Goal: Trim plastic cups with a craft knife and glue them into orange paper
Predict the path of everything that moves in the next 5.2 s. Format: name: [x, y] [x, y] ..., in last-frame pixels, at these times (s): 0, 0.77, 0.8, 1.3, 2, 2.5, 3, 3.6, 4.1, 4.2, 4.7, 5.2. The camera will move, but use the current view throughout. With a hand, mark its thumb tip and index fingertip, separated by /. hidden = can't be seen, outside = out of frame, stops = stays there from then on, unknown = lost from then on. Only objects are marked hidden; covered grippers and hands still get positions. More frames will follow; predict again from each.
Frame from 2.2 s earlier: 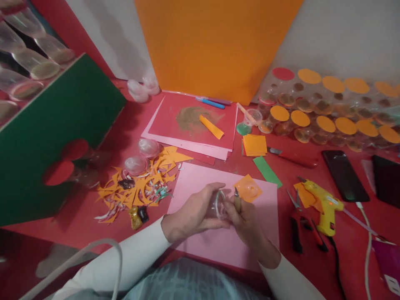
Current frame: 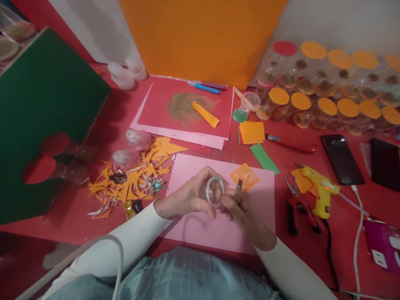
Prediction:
small clear plastic cup: [212, 190] [212, 189] [212, 189] [211, 190] [212, 188] [208, 183] [204, 176] stops
craft knife: [237, 195] [233, 192] [233, 192] [233, 193] [236, 189] [235, 189] [224, 188] [222, 189] [222, 192] stops
left hand: [220, 220]/[217, 187] [228, 217]/[216, 184] [229, 217]/[216, 184] [225, 218]/[215, 185] [221, 217]/[219, 181] [225, 209]/[214, 176] [215, 193]/[207, 168] [207, 181]/[204, 172] [207, 178]/[204, 174] [208, 177]/[204, 174] [204, 178]/[203, 174] [205, 179]/[203, 173]
right hand: [221, 193]/[232, 213] [217, 190]/[232, 204] [218, 189]/[230, 204] [219, 193]/[232, 205] [219, 193]/[229, 208] [221, 192]/[223, 200] [228, 192]/[219, 182] [232, 197]/[218, 186] [235, 201]/[217, 186] [235, 203]/[217, 187] [231, 203]/[216, 188] [229, 203]/[216, 187]

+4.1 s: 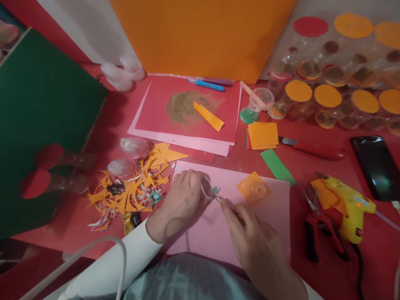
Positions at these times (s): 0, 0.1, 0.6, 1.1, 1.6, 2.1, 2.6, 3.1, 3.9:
small clear plastic cup: [205, 187] [205, 188] [205, 187] [205, 185] [205, 184] [206, 185] [206, 185] [206, 185] [212, 192]
craft knife: [227, 208] [228, 208] [227, 209] [226, 209] [227, 209] [226, 211] [224, 211] [223, 208] [239, 204]
left hand: [210, 189]/[207, 184] [211, 188]/[207, 184] [207, 189]/[206, 184] [208, 190]/[206, 182] [207, 189]/[205, 183] [209, 189]/[206, 182] [208, 190]/[204, 183] [210, 190]/[205, 183] [216, 198]/[216, 178]
right hand: [242, 219]/[221, 200] [242, 221]/[221, 201] [237, 221]/[221, 201] [236, 221]/[221, 201] [238, 218]/[223, 200] [237, 222]/[222, 201] [232, 222]/[219, 200] [229, 220]/[217, 199] [238, 208]/[239, 208]

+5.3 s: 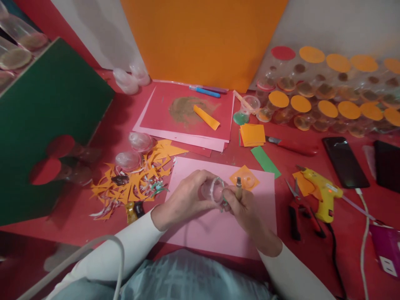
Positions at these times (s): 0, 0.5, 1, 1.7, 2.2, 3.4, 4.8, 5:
small clear plastic cup: [213, 190] [214, 190] [215, 191] [215, 188] [215, 188] [214, 192] [209, 195] [204, 196]
craft knife: [238, 192] [237, 196] [246, 195] [242, 192] [236, 194] [233, 195] [241, 191] [240, 191]
left hand: [222, 204]/[216, 186] [225, 207]/[214, 189] [227, 216]/[215, 189] [225, 202]/[216, 183] [223, 197]/[219, 186] [216, 198]/[218, 188] unknown
right hand: [221, 190]/[227, 208] [219, 191]/[224, 212] [223, 193]/[230, 213] [223, 190]/[232, 206] [221, 188]/[229, 205] [218, 190]/[229, 209] [224, 191]/[213, 189] [224, 189]/[214, 185]

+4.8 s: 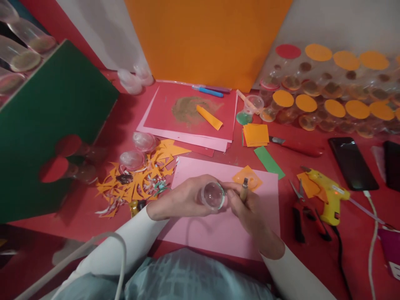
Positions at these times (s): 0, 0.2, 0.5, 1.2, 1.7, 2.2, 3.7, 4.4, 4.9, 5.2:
small clear plastic cup: [212, 195] [206, 196] [157, 187] [211, 182] [206, 179] stops
craft knife: [244, 191] [243, 192] [240, 189] [231, 190] [225, 191] [225, 193] [226, 192] stops
right hand: [226, 191]/[216, 189] [227, 189]/[217, 185] [229, 192]/[223, 188] [233, 191]/[222, 185] [235, 198]/[224, 186] [237, 199]/[222, 189] [236, 195]/[223, 188] [234, 197]/[222, 189] [235, 196]/[221, 187] [238, 196]/[223, 188]

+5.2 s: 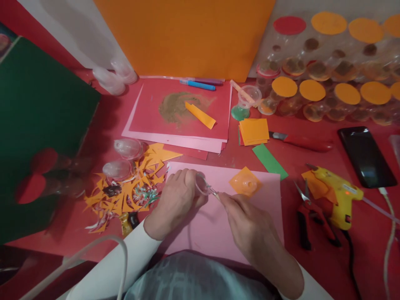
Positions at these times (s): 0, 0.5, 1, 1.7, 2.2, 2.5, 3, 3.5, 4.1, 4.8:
small clear plastic cup: [201, 182] [202, 183] [201, 183] [204, 188] [217, 200] [218, 197] [216, 199] [212, 199] stops
craft knife: [223, 199] [223, 200] [222, 199] [234, 198] [231, 199] [229, 200] [231, 201] [235, 198] stops
left hand: [200, 189]/[200, 181] [200, 189]/[200, 180] [200, 190]/[200, 181] [205, 189]/[205, 180] [212, 206]/[223, 198] [213, 200]/[221, 192] [220, 211]/[220, 196] [220, 219]/[215, 198] [226, 219]/[219, 189] [229, 225]/[220, 192]
right hand: [235, 205]/[219, 195] [230, 205]/[216, 195] [229, 207]/[216, 195] [230, 199]/[234, 211] [219, 200]/[236, 210] [216, 197]/[227, 210] [217, 200]/[232, 216] [214, 200]/[228, 217] [216, 199]/[227, 222] [217, 200]/[230, 220]

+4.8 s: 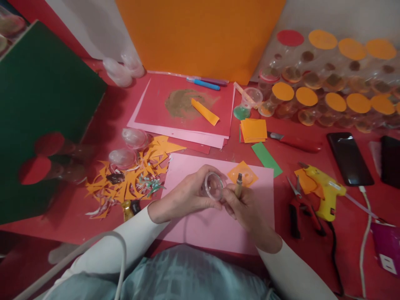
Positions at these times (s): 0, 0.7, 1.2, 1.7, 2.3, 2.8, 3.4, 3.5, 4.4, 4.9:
small clear plastic cup: [212, 186] [206, 192] [206, 193] [165, 186] [199, 176] [202, 174] stops
craft knife: [238, 188] [244, 183] [236, 191] [235, 193] [221, 190] [218, 190] stops
left hand: [231, 208]/[222, 182] [218, 224]/[222, 193] [218, 221]/[223, 192] [178, 199]/[174, 177] [200, 179]/[197, 169] [206, 180]/[202, 173] [203, 178]/[203, 172] [203, 178]/[202, 173] stops
right hand: [220, 187]/[230, 208] [227, 187]/[225, 191] [222, 190]/[219, 200] [222, 194]/[214, 176] [223, 194]/[213, 178] [225, 196]/[215, 186] stops

